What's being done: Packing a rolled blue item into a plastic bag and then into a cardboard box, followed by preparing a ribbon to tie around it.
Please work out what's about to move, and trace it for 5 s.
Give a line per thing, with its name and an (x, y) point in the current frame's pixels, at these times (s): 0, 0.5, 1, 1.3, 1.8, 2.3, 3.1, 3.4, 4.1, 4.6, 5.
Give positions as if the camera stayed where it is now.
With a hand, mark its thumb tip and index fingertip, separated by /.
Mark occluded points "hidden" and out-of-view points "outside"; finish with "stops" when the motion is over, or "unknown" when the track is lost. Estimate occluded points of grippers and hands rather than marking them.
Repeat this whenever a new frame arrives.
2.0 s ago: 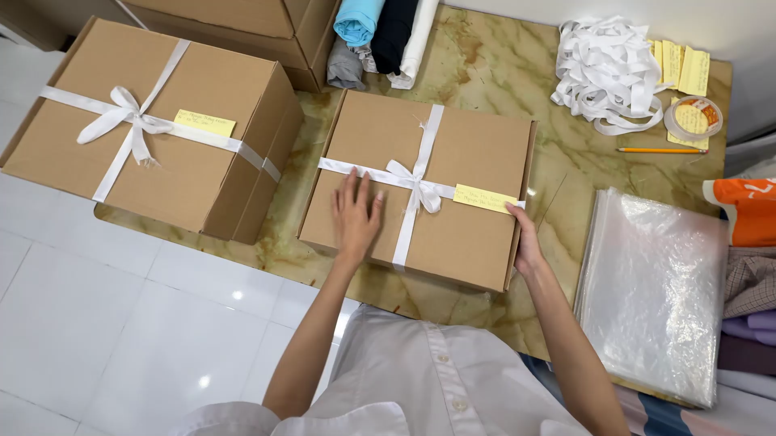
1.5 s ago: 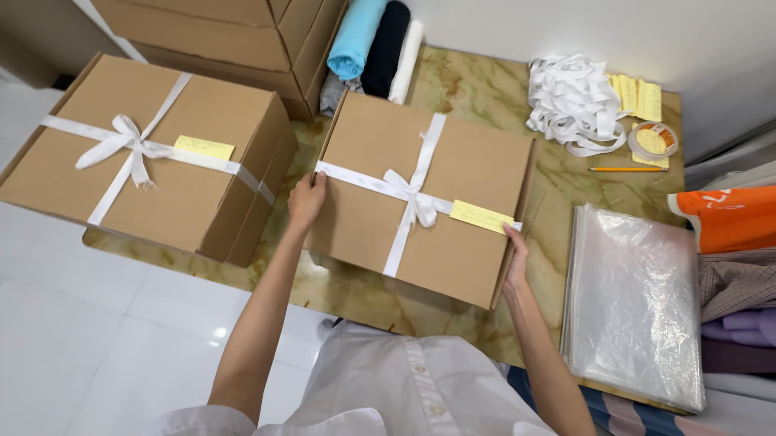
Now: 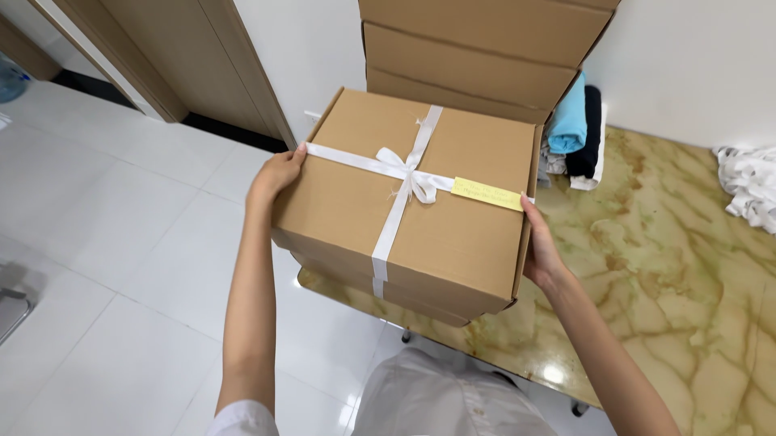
left hand: (306, 144)/(300, 159) (319, 131)/(317, 161) (316, 133)/(316, 163) (313, 137)/(315, 169) (313, 132)/(315, 166) (272, 134)/(290, 159) (285, 199)/(302, 200) (282, 215)/(308, 219) (272, 226)/(302, 239) (279, 240)/(283, 230) (304, 256)/(293, 254)
right hand: (520, 192)/(496, 207) (524, 192)/(505, 197) (517, 200)/(499, 204) (519, 201)/(503, 207) (511, 203)/(495, 207) (548, 222)/(519, 218) (514, 252)/(495, 250) (521, 259)/(502, 255) (509, 263)/(495, 258) (500, 271)/(486, 264) (522, 261)/(499, 253)

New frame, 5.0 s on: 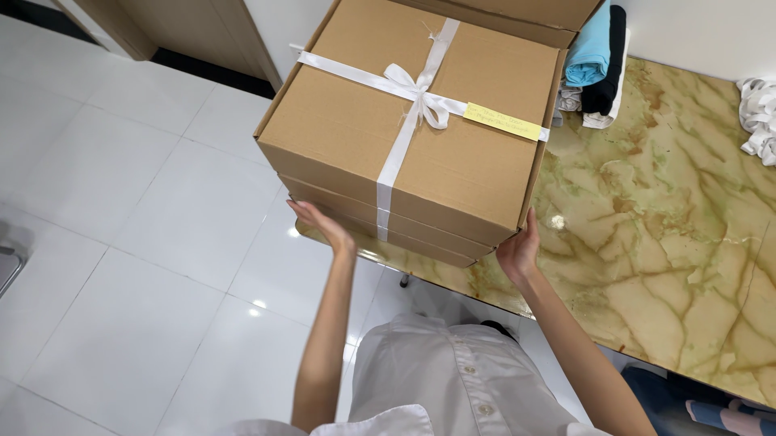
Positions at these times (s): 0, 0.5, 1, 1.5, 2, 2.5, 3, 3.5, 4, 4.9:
clear plastic zip bag: hidden outside outside outside outside outside outside (762, 228) (667, 237) (592, 219)
left hand: (299, 202)/(287, 201) (496, 147)/(473, 106) (683, 143)/(666, 126) outside outside outside outside outside/(722, 213) (647, 219)/(642, 230) (574, 220)/(566, 195)
right hand: (534, 204)/(507, 196) (601, 180)/(608, 151) outside/(760, 196) outside (771, 304)/outside outside outside (736, 234)/(718, 221) (655, 236)/(657, 244) (683, 241)/(676, 235)

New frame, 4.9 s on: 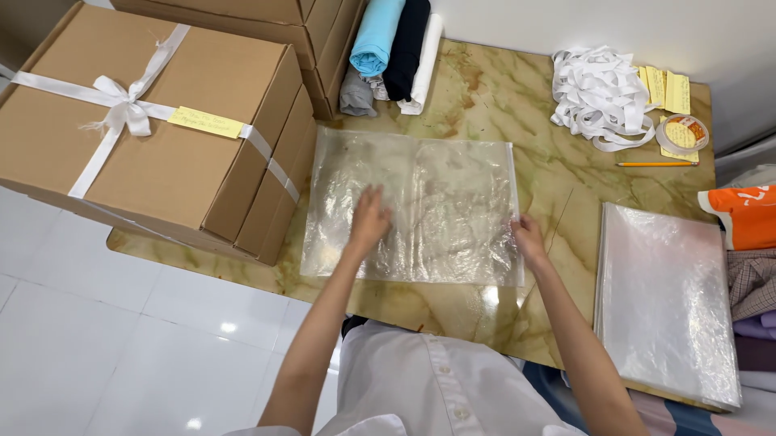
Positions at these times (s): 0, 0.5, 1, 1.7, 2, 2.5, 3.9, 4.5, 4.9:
clear plastic zip bag: (412, 208) (409, 214) (392, 205) (412, 221) (403, 226) (392, 221) (370, 207) (365, 195) (359, 179)
left hand: (389, 211)/(382, 187) (455, 203)/(444, 202) (485, 213)/(488, 212) (446, 166)/(448, 168) (447, 165)/(452, 175) (389, 137)/(395, 145) (406, 201)/(408, 209) (374, 177)/(377, 181) (332, 166)/(334, 157)
right hand: (507, 220)/(507, 215) (481, 224)/(482, 208) (463, 181)/(460, 168) (458, 175)/(449, 165) (451, 161)/(448, 173) (446, 208)/(457, 215) (414, 201)/(412, 202) (388, 189)/(390, 192) (390, 77)/(400, 80)

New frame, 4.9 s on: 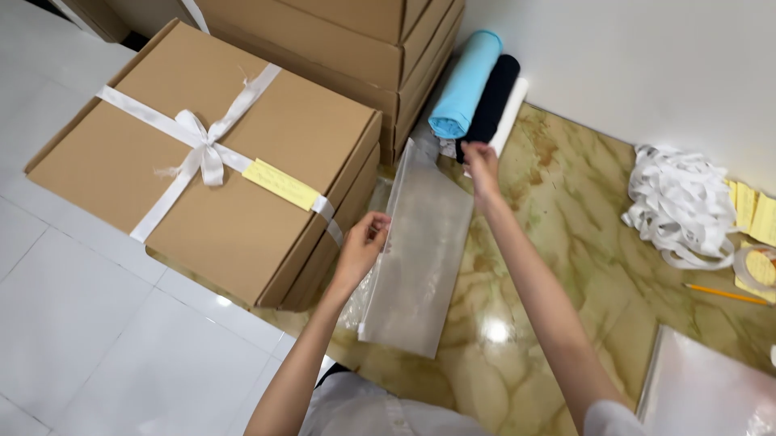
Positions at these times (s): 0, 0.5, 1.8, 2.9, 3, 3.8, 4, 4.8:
clear plastic zip bag: (412, 254) (412, 241) (443, 295) (441, 293) (436, 292) (435, 288) (443, 286) (451, 288)
rolled light blue cloth: (466, 85) (467, 89) (576, 318) (562, 318) (562, 320) (570, 335) (611, 355) (586, 346)
left hand: (386, 232)/(390, 223) (390, 210)/(387, 216) (522, 307)/(504, 304) (517, 312)/(500, 311) (514, 313)/(497, 311) (516, 307)/(498, 293) (540, 306)/(506, 275) (541, 295)/(540, 317)
right hand: (464, 142)/(472, 145) (454, 99)/(486, 103) (582, 335)/(589, 346) (545, 320)/(574, 322) (547, 320)/(576, 324) (553, 328)/(571, 324) (616, 340)/(599, 338) (596, 340)/(582, 335)

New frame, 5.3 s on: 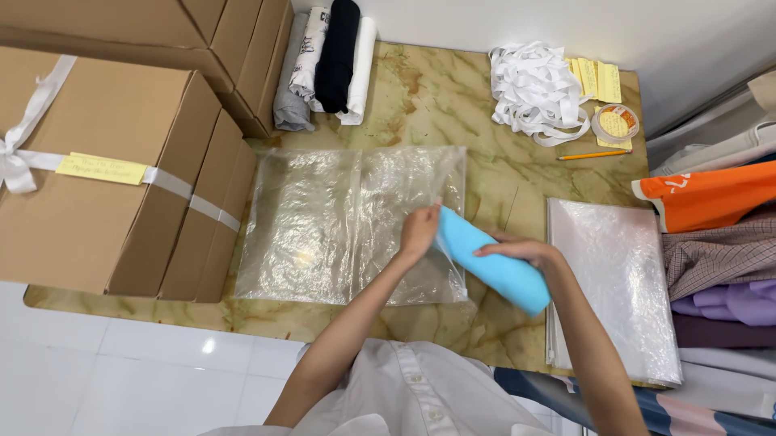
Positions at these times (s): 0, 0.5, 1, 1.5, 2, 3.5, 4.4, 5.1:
clear plastic zip bag: (354, 225) (345, 224) (341, 218) (336, 215) (339, 216) (353, 223) (349, 229) (347, 228)
rolled light blue cloth: (491, 260) (435, 221) (419, 208) (407, 206) (367, 212) (337, 213) (297, 216) (301, 217)
left hand: (439, 207)/(440, 225) (426, 220)/(421, 224) (410, 241)/(406, 234) (424, 237)/(418, 251) (431, 229)/(431, 237) (402, 263)/(401, 264) (361, 223)/(345, 201) (348, 211)/(332, 199)
right hand: (469, 256)/(476, 237) (407, 214)/(424, 203) (410, 184)/(409, 200) (413, 193)/(406, 204) (377, 199)/(381, 209) (338, 205)/(342, 205) (460, 206)/(450, 218) (420, 227)/(428, 228)

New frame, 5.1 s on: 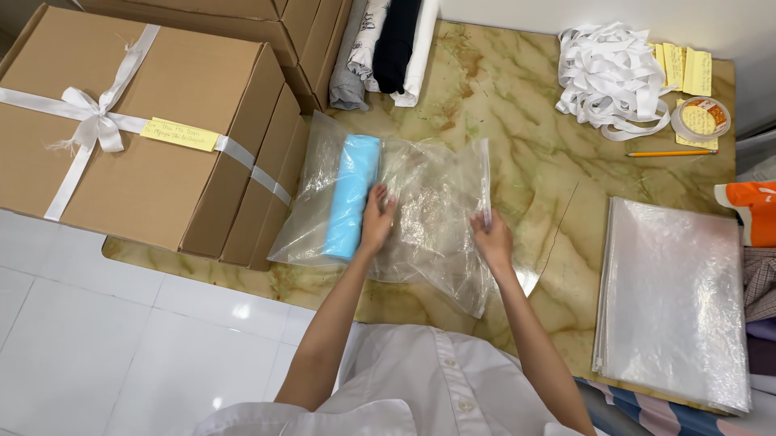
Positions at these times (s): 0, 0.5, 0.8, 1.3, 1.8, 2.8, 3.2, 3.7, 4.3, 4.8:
clear plastic zip bag: (394, 212) (393, 211) (393, 210) (394, 209) (395, 207) (412, 201) (408, 203) (405, 194) (402, 201) (396, 202)
rolled light blue cloth: (352, 197) (328, 196) (329, 193) (324, 189) (315, 185) (327, 190) stops
left hand: (397, 195)/(381, 182) (359, 177)/(365, 175) (386, 191)/(378, 173) (373, 183)/(373, 169) (372, 180)/(371, 161) (350, 222)/(349, 209) (414, 261)/(407, 237) (495, 247)/(493, 282) (484, 246)/(490, 270) (486, 242)/(488, 262)
right hand: (468, 217)/(477, 219) (482, 210)/(479, 218) (492, 204)/(485, 220) (487, 209)/(486, 212) (487, 208)/(490, 209) (514, 244)/(514, 251) (516, 267)/(512, 275) (499, 229)/(487, 237) (485, 239)/(481, 261) (491, 207)/(489, 216)

